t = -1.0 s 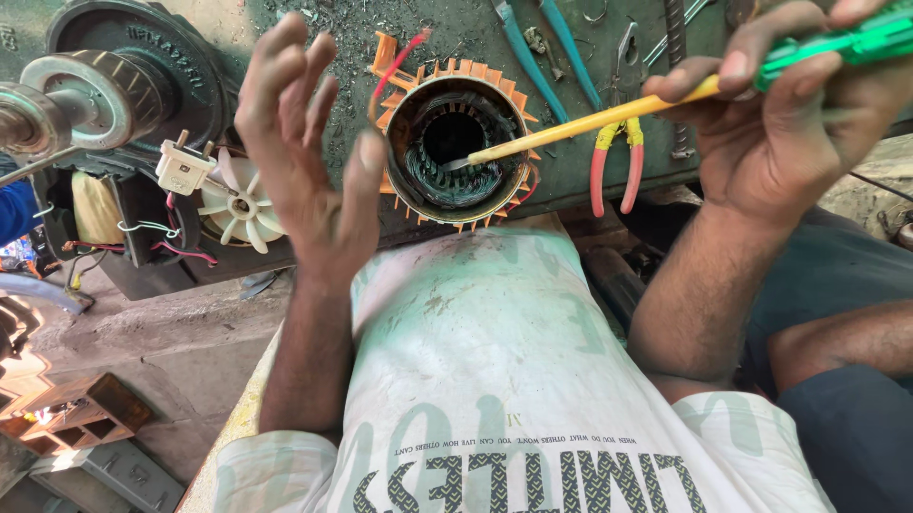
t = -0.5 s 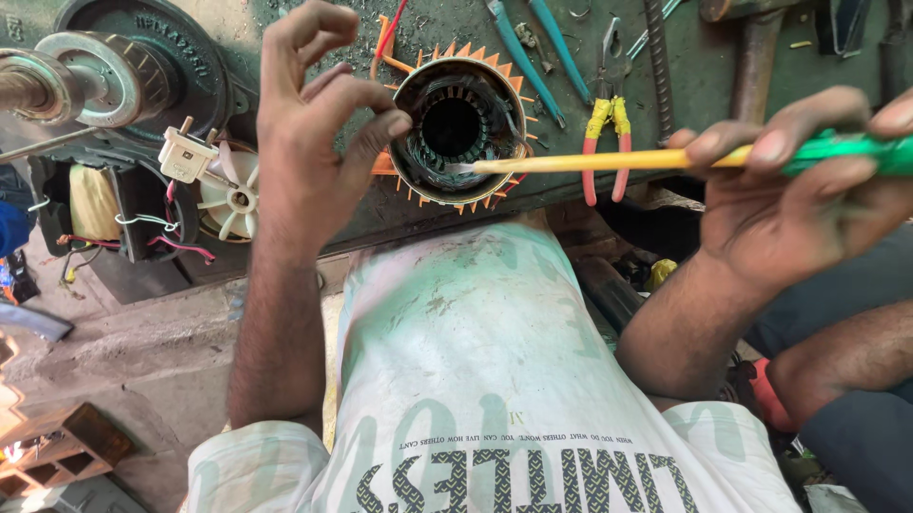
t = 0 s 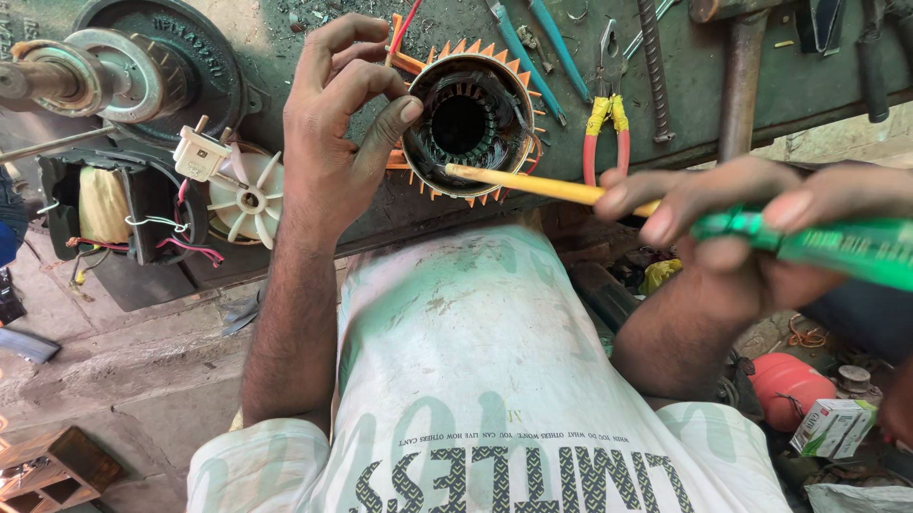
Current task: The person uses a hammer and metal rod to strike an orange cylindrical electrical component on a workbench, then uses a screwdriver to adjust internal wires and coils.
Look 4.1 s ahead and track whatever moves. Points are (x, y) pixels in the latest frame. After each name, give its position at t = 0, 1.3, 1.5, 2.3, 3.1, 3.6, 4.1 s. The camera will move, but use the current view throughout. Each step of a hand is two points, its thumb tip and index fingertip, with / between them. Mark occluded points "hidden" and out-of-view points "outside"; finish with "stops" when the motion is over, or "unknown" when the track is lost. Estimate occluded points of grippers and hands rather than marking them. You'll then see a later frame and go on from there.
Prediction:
screwdriver with green handle and yellow shaft: (649, 208) (552, 292) (536, 224) (663, 182) (646, 246) (667, 162) (605, 141)
left hand: (421, 104)/(401, 90) (421, 96)/(404, 86) (412, 97)/(398, 86) (425, 127)/(414, 95) stops
right hand: (713, 268)/(715, 228) (537, 366)/(569, 349) (498, 250)/(497, 198) (757, 217)/(754, 186) (792, 287)/(706, 276) (738, 175)/(719, 146) (706, 128)/(685, 118)

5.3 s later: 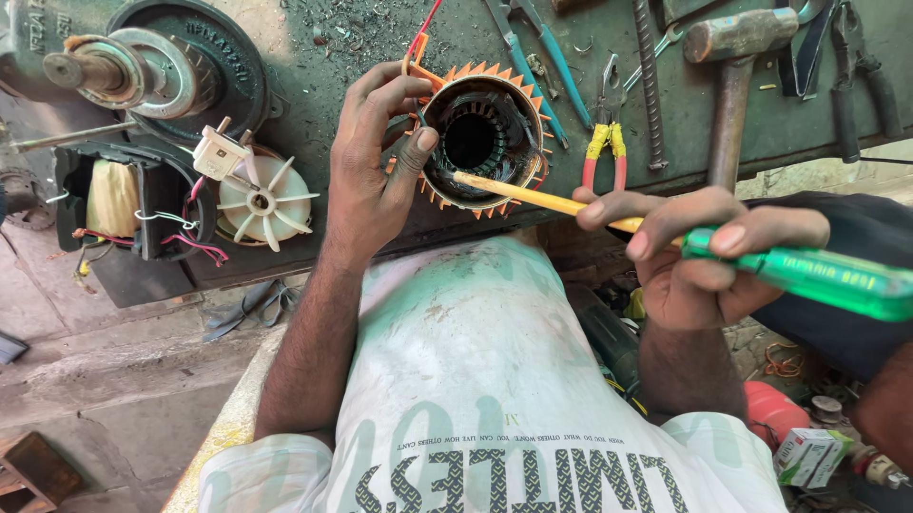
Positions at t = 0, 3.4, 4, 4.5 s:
screwdriver with green handle and yellow shaft: (649, 229) hidden (696, 173) (681, 147)
left hand: (434, 132)/(423, 85) (437, 154)/(413, 76) (433, 115)/(411, 62) (440, 119)/(421, 69)

